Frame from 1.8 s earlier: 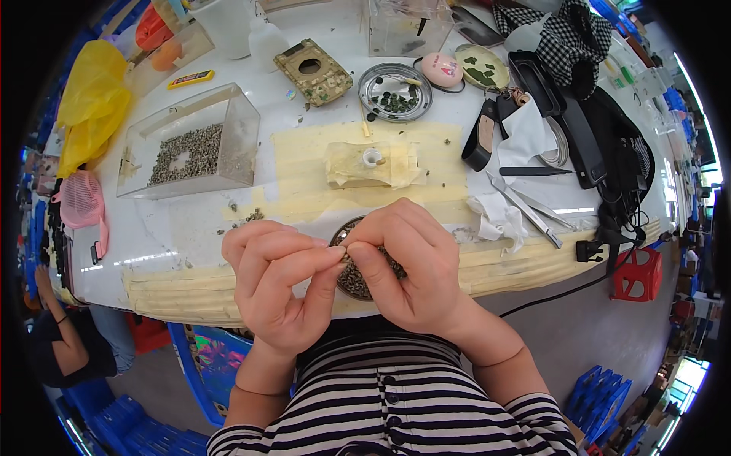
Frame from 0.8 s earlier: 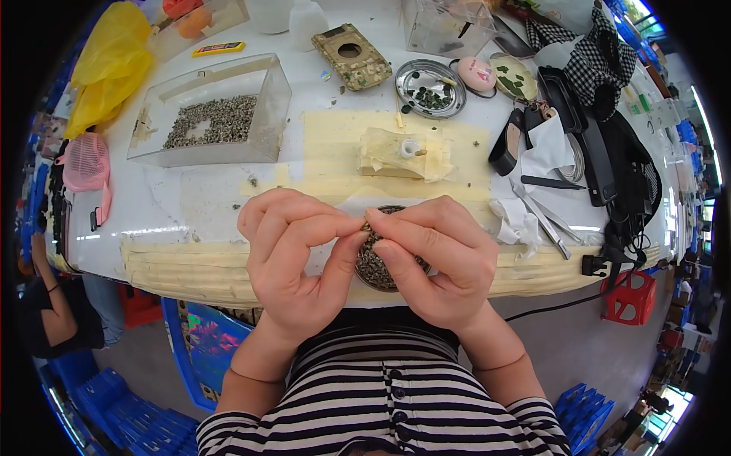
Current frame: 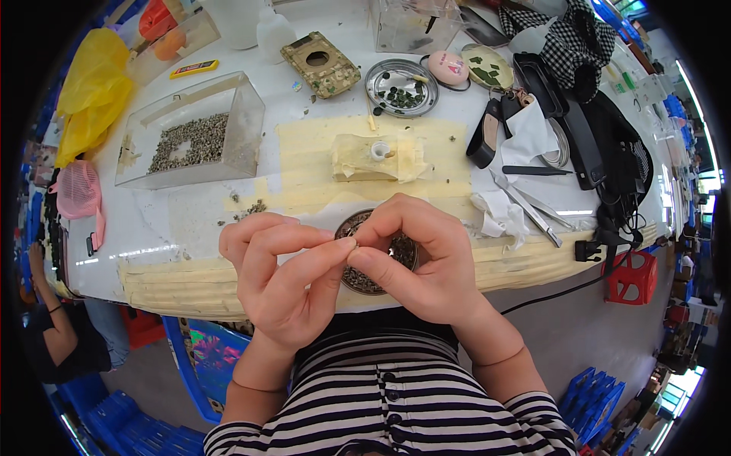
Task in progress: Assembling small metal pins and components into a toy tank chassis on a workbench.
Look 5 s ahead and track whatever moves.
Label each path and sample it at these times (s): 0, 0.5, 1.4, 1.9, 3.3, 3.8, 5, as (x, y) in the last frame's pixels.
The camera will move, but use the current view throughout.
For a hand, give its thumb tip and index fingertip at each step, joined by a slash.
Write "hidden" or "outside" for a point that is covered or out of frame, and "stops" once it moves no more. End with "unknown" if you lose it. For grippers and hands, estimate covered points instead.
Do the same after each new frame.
small camouflage tank part: (353, 245) (352, 244) (349, 242) (333, 238) (359, 236) (353, 235) (360, 242)
left hand: (346, 255)/(348, 241) (332, 238)/(324, 230) (340, 246)/(341, 236) (330, 241)/(322, 236) (348, 241)/(347, 234) (344, 240)/(340, 235) (349, 245)/(345, 238)
right hand: (349, 258)/(361, 243) (347, 255)/(343, 231) (352, 256)/(364, 243) (347, 251)/(343, 226) (366, 244)/(364, 230) (359, 249)/(354, 225) (363, 254)/(358, 232)

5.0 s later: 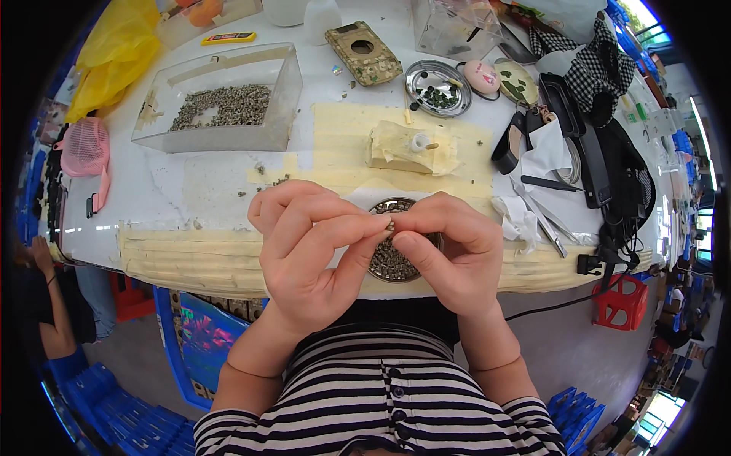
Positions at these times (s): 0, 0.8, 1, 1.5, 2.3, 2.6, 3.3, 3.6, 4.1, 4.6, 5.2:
left hand: (378, 230)/(379, 221) (369, 222)/(369, 216) (371, 224)/(372, 217) (381, 235)/(386, 225) (380, 237)/(387, 223) (380, 229)/(383, 220) (381, 233)/(383, 222) (379, 235)/(384, 222) (377, 228)/(379, 217) (378, 229)/(380, 220) (307, 217)/(304, 207)
right hand: (392, 240)/(391, 218) (393, 239)/(395, 214) (393, 238)/(391, 214) (392, 244)/(400, 229) (387, 246)/(391, 227) (395, 240)/(408, 222) (389, 241)/(393, 222) (387, 242)/(394, 227) (391, 238)/(408, 221) (403, 229)/(412, 216) (427, 221)/(432, 218)

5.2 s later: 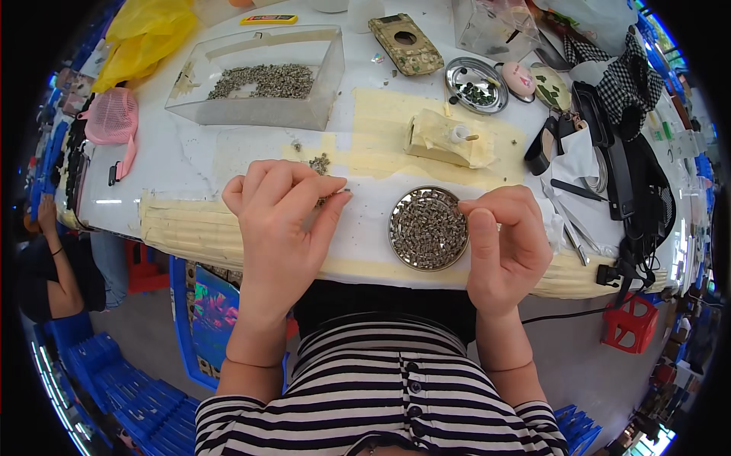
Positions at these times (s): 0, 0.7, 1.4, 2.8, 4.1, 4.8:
small camouflage tank part: hidden (406, 200) (425, 210) (431, 218) (423, 212) (421, 210)
left hand: (340, 198)/(339, 187) (397, 208)/(390, 193) (412, 221)/(418, 204) (419, 228)/(429, 214) (409, 219)/(414, 204) (407, 219)/(414, 198)
right hand: (462, 211)/(467, 209) (435, 212)/(431, 198) (434, 205)/(435, 209) (437, 215)/(435, 221) (430, 225)/(432, 208) (430, 224)/(430, 202)

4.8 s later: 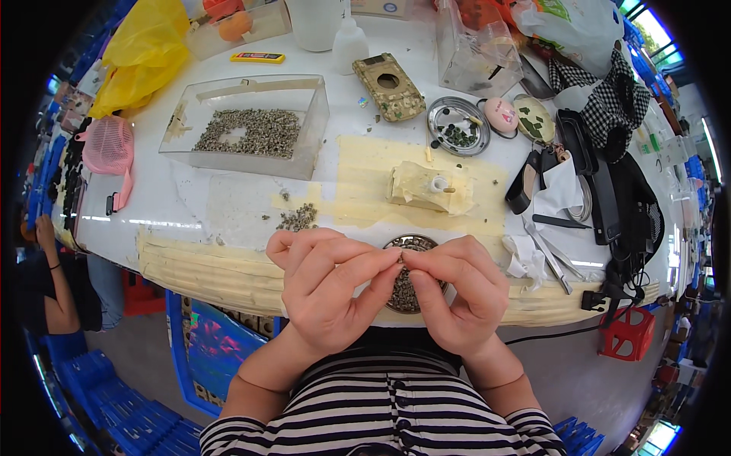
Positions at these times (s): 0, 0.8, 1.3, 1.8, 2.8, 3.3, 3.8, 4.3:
small camouflage tank part: (401, 259) (401, 263) (398, 258) (404, 249) (396, 243) stops
thin metal needle: hidden hidden hidden (466, 208) (440, 226) (435, 230) (436, 227) (462, 192)
left hand: (388, 266)/(393, 250) (387, 272)/(395, 257) (385, 265)/(391, 252) (388, 259)/(395, 247) (382, 253)/(387, 238) stops
right hand: (410, 271)/(408, 253) (404, 272)/(411, 259) (407, 271)/(409, 252) (472, 231)/(478, 211) (441, 229)/(452, 231) (433, 229)/(448, 229) (437, 227)/(451, 228) (466, 193)/(483, 190)

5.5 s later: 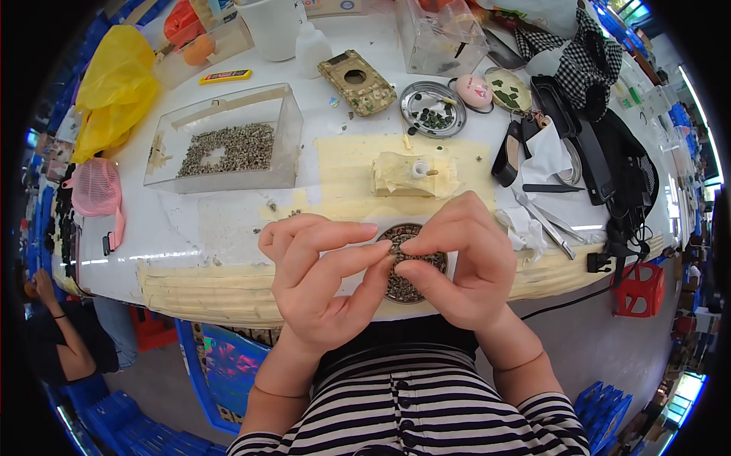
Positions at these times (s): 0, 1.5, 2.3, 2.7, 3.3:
thin metal needle: (401, 254) hidden hidden hidden (436, 169)
right hand: (394, 266)/(407, 247) (394, 262)/(407, 250) (394, 262)/(406, 252) (396, 258)/(406, 245) (453, 178)/(460, 164)

